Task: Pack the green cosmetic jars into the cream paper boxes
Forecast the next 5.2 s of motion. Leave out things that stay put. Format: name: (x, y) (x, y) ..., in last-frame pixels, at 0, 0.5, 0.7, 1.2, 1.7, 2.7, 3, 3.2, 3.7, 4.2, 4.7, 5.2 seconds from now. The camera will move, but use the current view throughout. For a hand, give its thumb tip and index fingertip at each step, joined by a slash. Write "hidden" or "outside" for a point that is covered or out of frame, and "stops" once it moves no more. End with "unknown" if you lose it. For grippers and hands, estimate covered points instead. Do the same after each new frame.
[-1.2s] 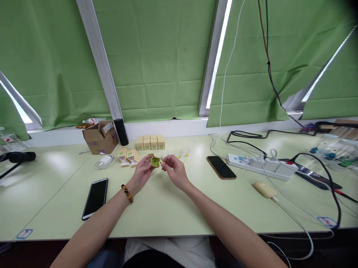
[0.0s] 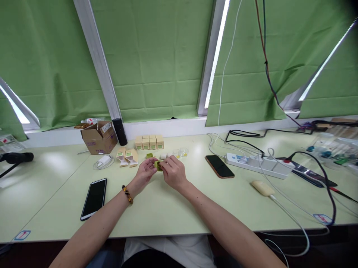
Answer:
right hand: (163, 164)/(159, 166) (161, 165)/(159, 168) (163, 165)/(158, 165) (159, 168)/(158, 158) (159, 167)/(159, 160) (162, 167)/(158, 157) (161, 167)/(157, 162) (161, 167)/(156, 164) (161, 167)/(155, 164) (161, 167)/(157, 165) (161, 167)/(156, 164) (164, 157)/(162, 166)

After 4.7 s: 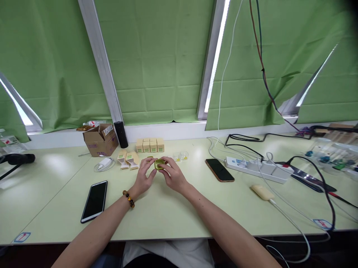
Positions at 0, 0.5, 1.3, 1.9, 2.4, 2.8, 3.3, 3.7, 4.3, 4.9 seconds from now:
green cosmetic jar part: (159, 164) (160, 165) (151, 161) (150, 161) (150, 161) (149, 160) (150, 161) (153, 162) (156, 165) (155, 164)
small white jar insert: hidden hidden (170, 159) (169, 158) (168, 158) (166, 158) (167, 160) (164, 162) (159, 165) (159, 166)
left hand: (155, 169)/(157, 159) (157, 172)/(158, 159) (152, 163)/(151, 158) (147, 160)/(150, 158) (146, 160)/(149, 156) (146, 161)/(148, 156) (148, 162)/(150, 158) (150, 162)/(153, 160) (154, 164)/(159, 163) (156, 167)/(157, 159)
right hand: (162, 170)/(157, 167) (164, 160)/(162, 169) (181, 158)/(179, 158) (175, 162)/(171, 157) (173, 159)/(169, 157) (167, 160)/(167, 156) (172, 157)/(167, 157) (163, 165)/(164, 158) (162, 167)/(158, 160) (164, 168)/(156, 163)

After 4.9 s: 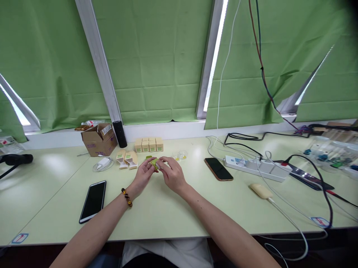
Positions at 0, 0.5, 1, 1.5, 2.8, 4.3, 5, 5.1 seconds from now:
right hand: (163, 167)/(155, 162) (162, 163)/(162, 157) (161, 164)/(160, 161) (162, 164)/(160, 165) (159, 171)/(156, 162) (160, 170)/(153, 163) (159, 172)/(152, 161) (158, 172)/(153, 161)

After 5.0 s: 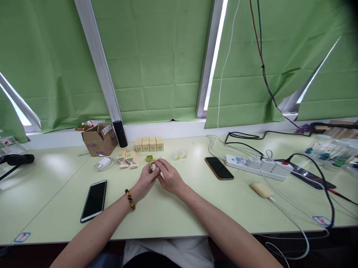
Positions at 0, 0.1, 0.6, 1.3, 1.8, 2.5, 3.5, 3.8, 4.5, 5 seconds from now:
green cosmetic jar part: (151, 167) (151, 168) (151, 166) (149, 162) (151, 161) (153, 163) (157, 164) (153, 161) (151, 161) (147, 159)
small white jar insert: (154, 167) (154, 167) (154, 167) (149, 162) (154, 163) (153, 168) (162, 166) (157, 163) (155, 161) (151, 160)
clear jar cover with yellow sticker: (176, 156) (176, 156) (176, 156) (176, 156) (176, 156) (176, 156) (176, 156) (175, 157) (163, 162) (165, 160)
left hand: (159, 168)/(159, 163) (158, 167)/(159, 164) (156, 167)/(157, 165) (146, 160)/(153, 157) (151, 164)/(149, 153) (150, 164)/(152, 157) (158, 171)/(158, 160) (155, 165)/(154, 157) (151, 163)/(152, 158) (149, 161)/(150, 158)
right hand: (159, 172)/(153, 161) (158, 172)/(153, 161) (158, 172)/(153, 161) (160, 172)/(160, 163) (165, 170)/(163, 164) (157, 173)/(158, 161) (166, 161)/(163, 162) (181, 163)/(177, 154) (166, 158)/(167, 160) (163, 160)/(165, 155)

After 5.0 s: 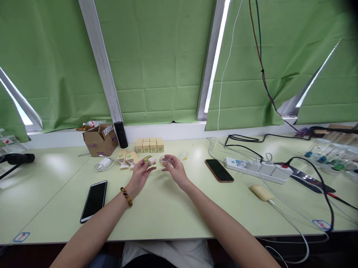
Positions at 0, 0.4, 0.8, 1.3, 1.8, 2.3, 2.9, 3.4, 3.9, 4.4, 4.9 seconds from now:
green cosmetic jar part: (148, 160) (148, 159) (148, 159) (156, 163) stops
small white jar insert: (152, 161) (152, 161) (152, 160) (160, 167) (162, 168) (157, 169) (157, 169) hidden hidden hidden hidden
clear jar cover with yellow sticker: (165, 162) (166, 166) (163, 162) (162, 171) (163, 169) (157, 170) stops
left hand: (149, 162)/(150, 159) (149, 163)/(149, 157) (150, 163)/(149, 156) (157, 169)/(155, 158) (159, 172)/(154, 157) (161, 172)/(158, 160) (160, 171)/(157, 160) (159, 171)/(155, 161) (158, 170)/(155, 161) (157, 169)/(155, 160) (159, 171)/(155, 159)
right hand: (163, 161)/(166, 157) (166, 168)/(161, 159) (161, 165)/(163, 163) (164, 161)/(162, 173) (166, 159)/(161, 170) (159, 167)/(155, 169) (159, 172)/(160, 161) (160, 172)/(162, 161) (161, 171)/(162, 161) (159, 172)/(161, 160) (161, 169)/(161, 159)

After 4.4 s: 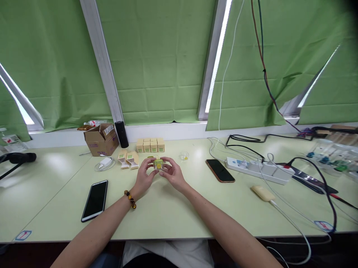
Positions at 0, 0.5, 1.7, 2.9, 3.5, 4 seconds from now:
green cosmetic jar part: (159, 163) (159, 163) (162, 166) (162, 171) hidden hidden
cream paper box: (132, 158) (132, 158) (132, 158) (158, 149) (163, 157) (157, 158)
left hand: (158, 169)/(155, 160) (159, 171)/(156, 159) (151, 167)/(153, 159) (157, 173)/(161, 159) (154, 175)/(156, 170) (154, 166)/(150, 159)
right hand: (159, 172)/(162, 160) (162, 168)/(161, 159) (163, 174)/(162, 162) (164, 162)/(168, 151) (170, 161)/(173, 152) (162, 166)/(169, 154)

